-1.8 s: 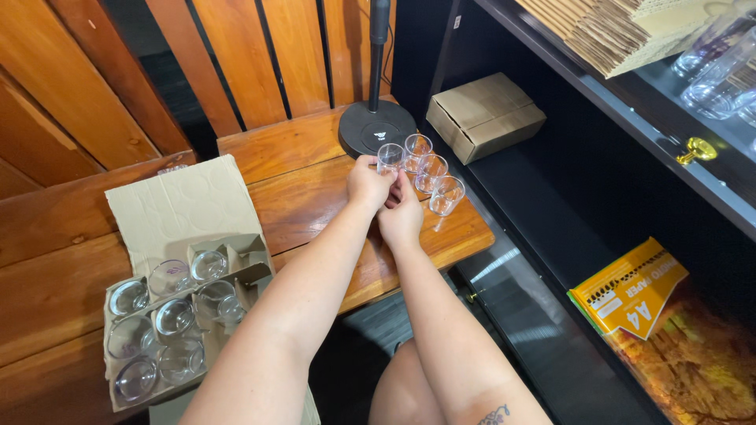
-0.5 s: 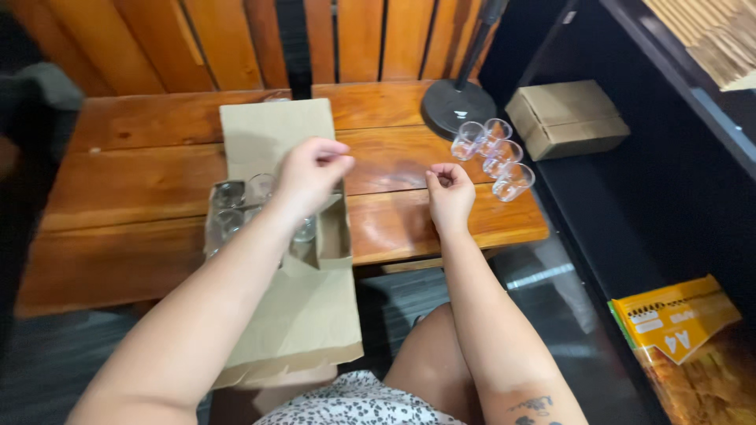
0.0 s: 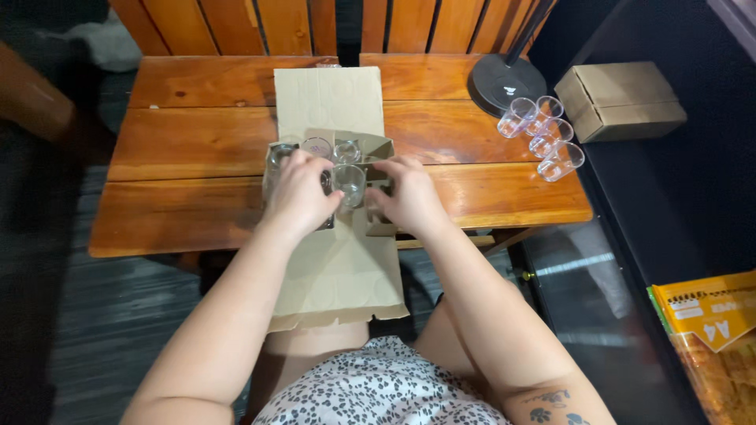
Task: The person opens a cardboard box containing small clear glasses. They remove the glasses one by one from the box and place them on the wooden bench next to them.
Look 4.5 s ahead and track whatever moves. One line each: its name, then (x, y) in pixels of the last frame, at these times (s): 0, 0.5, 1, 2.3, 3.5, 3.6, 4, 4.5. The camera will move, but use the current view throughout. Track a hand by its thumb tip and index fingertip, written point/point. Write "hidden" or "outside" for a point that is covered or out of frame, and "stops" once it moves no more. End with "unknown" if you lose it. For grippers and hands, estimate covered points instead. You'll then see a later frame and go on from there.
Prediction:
small clear shot glass: (347, 185) (347, 182) (348, 181) (508, 143) (524, 139) stops
left hand: (338, 197)/(332, 172) (336, 199)/(333, 172) (338, 199)/(333, 172) (514, 158)/(505, 135) (528, 155)/(512, 140) (528, 154)/(512, 140) (524, 159)/(510, 150) (465, 146)/(462, 140)
right hand: (369, 193)/(375, 167) (350, 208)/(361, 176) (344, 209)/(356, 177) (504, 149)/(530, 134) (521, 152)/(540, 148) (520, 153)/(540, 149) (517, 155)/(525, 153) (456, 139)/(462, 134)

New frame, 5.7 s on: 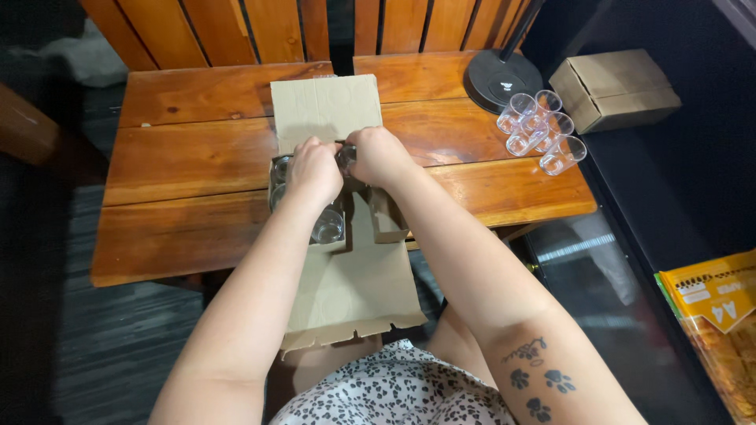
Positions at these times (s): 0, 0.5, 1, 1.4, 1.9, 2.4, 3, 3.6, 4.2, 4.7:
small clear shot glass: (346, 156) (347, 154) (369, 134) (410, 126) (488, 135) (529, 152) (546, 152) (542, 155) stops
left hand: (337, 166)/(340, 151) (338, 170)/(340, 149) (364, 147)/(348, 137) (421, 139)/(385, 133) (504, 155)/(477, 127) (541, 175)/(529, 142) (546, 170)/(530, 152) (545, 176)/(523, 161) (480, 176)/(472, 161) (320, 228)/(320, 205)
right hand: (352, 170)/(350, 150) (349, 172)/(350, 148) (368, 148)/(370, 118) (422, 139)/(434, 108) (488, 160)/(515, 134) (530, 172)/(547, 159) (548, 168)/(558, 163) (541, 174)/(555, 181) (468, 166)/(476, 163) (351, 223)/(343, 203)

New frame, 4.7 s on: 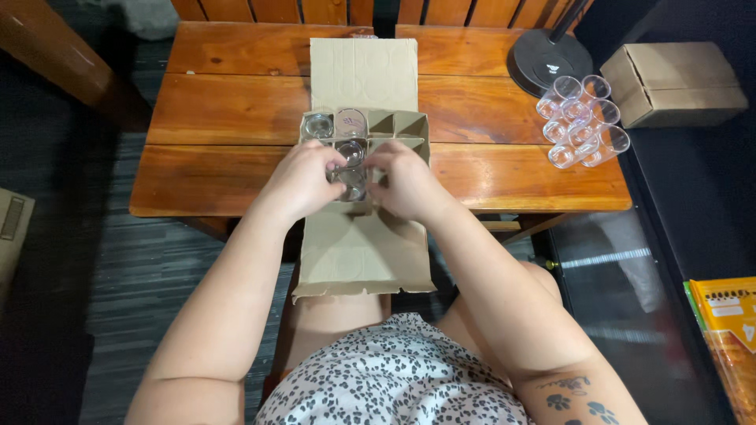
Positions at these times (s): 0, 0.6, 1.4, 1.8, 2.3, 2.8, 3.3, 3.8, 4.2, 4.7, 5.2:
small clear shot glass: (351, 183) (347, 183) (349, 173) (419, 109) (494, 110) (502, 118) (513, 102) (527, 96) stops
left hand: (339, 189)/(342, 166) (333, 199)/(334, 170) (339, 194)/(338, 156) (417, 132)/(412, 84) (491, 122)/(498, 88) (502, 122)/(502, 99) (522, 108)/(511, 93) (531, 108)/(523, 90) (534, 112)/(524, 95) (486, 108)/(479, 77) (335, 153)/(332, 138)
right hand: (370, 188)/(365, 167) (359, 200)/(360, 174) (359, 193)/(362, 159) (415, 135)/(436, 89) (494, 118)/(524, 93) (507, 121)/(534, 102) (511, 120)/(534, 106) (517, 114)/(545, 104) (522, 112)/(549, 104) (513, 125)/(519, 119) (421, 125)/(424, 119)

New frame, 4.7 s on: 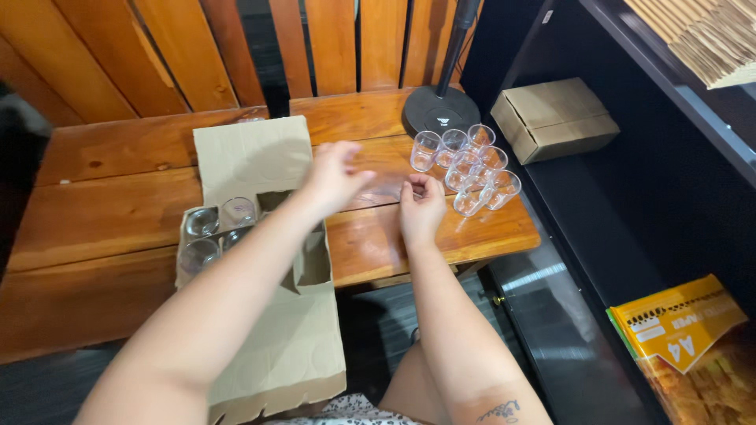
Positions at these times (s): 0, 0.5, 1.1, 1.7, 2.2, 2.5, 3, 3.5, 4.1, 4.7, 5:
small clear shot glass: (236, 241) (236, 241) (229, 248) (234, 251) (239, 231) (274, 198) (366, 171) (418, 171) (434, 166) (440, 163) (438, 168)
left hand: (372, 176)/(359, 148) (214, 251)/(210, 235) (214, 258)/(215, 239) (218, 253)/(223, 241) (216, 227)/(222, 220) (248, 189)/(257, 198) (366, 170)/(347, 161) (436, 190)/(413, 162) (439, 180)/(427, 156) (444, 181)/(426, 161) (442, 184)/(428, 174)
right hand: (409, 184)/(413, 178) (302, 207)/(303, 201) (235, 273)/(226, 239) (230, 280)/(230, 242) (216, 265)/(228, 216) (247, 222)/(271, 175) (350, 193)/(381, 159) (411, 192)/(428, 174) (421, 188)/(450, 171) (430, 184)/(451, 177) (432, 187)/(436, 182)

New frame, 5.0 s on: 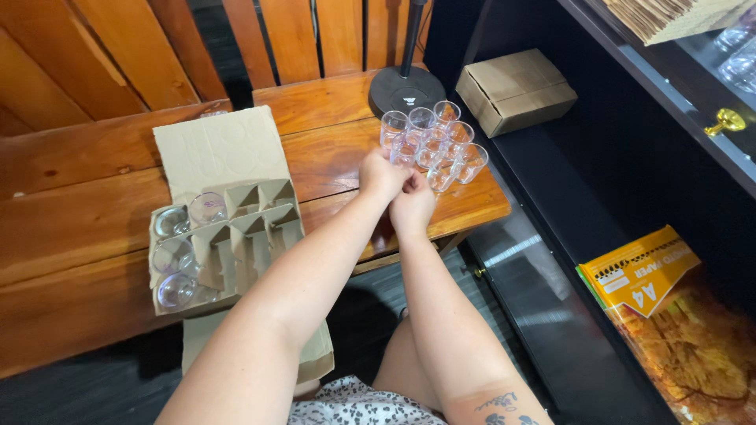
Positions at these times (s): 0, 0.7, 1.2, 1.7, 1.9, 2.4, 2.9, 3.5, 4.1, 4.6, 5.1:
small clear shot glass: (208, 209) (208, 209) (214, 207) (216, 207) (216, 203) (216, 201) (230, 164) (382, 174) (404, 172) (414, 174) (413, 180)
left hand: (412, 168)/(398, 159) (291, 194)/(286, 172) (194, 218)/(182, 197) (191, 223)/(185, 199) (185, 217)/(181, 197) (201, 221)/(189, 187) (222, 195)/(199, 152) (387, 195)/(381, 166) (411, 192)/(395, 171) (414, 189)/(397, 178) (412, 201)/(395, 188)
right hand: (401, 171)/(406, 166) (290, 191)/(287, 172) (218, 214)/(215, 192) (223, 215)/(214, 194) (222, 216)/(210, 187) (214, 222)/(208, 190) (223, 196)/(220, 152) (373, 195)/(398, 161) (405, 190)/(424, 179) (413, 186)/(429, 182) (406, 194)/(415, 195)

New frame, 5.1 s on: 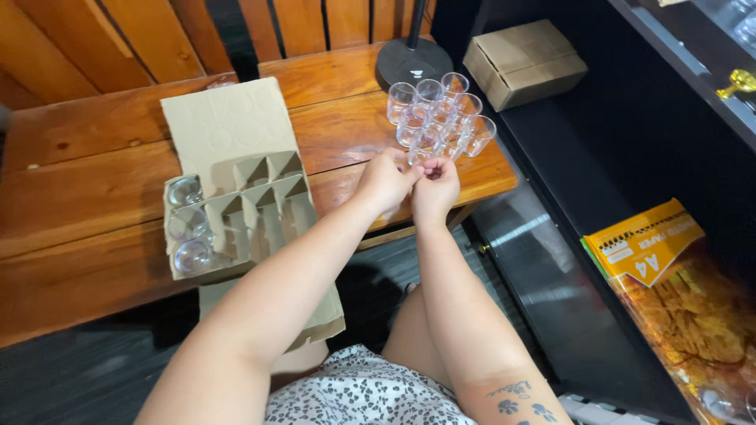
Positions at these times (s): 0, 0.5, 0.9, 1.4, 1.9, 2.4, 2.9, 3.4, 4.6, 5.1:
small clear shot glass: (191, 256) (191, 256) (191, 256) (192, 262) (192, 264) (186, 253) (268, 171) (439, 144) (494, 161) (493, 158)
left hand: (423, 171)/(406, 159) (294, 193)/(289, 179) (178, 266)/(169, 248) (173, 285)/(167, 262) (176, 280)/(171, 261) (175, 256)/(161, 247) (267, 167)/(267, 177) (454, 170)/(424, 132) (497, 182)/(483, 163) (493, 200)/(481, 179)
right hand: (417, 165)/(425, 166) (344, 170)/(352, 168) (237, 230)/(232, 218) (211, 274)/(186, 252) (213, 276)/(179, 252) (195, 275)/(178, 231) (275, 196)/(293, 152) (435, 169)/(462, 140) (476, 174)/(499, 153) (519, 180)/(537, 160)

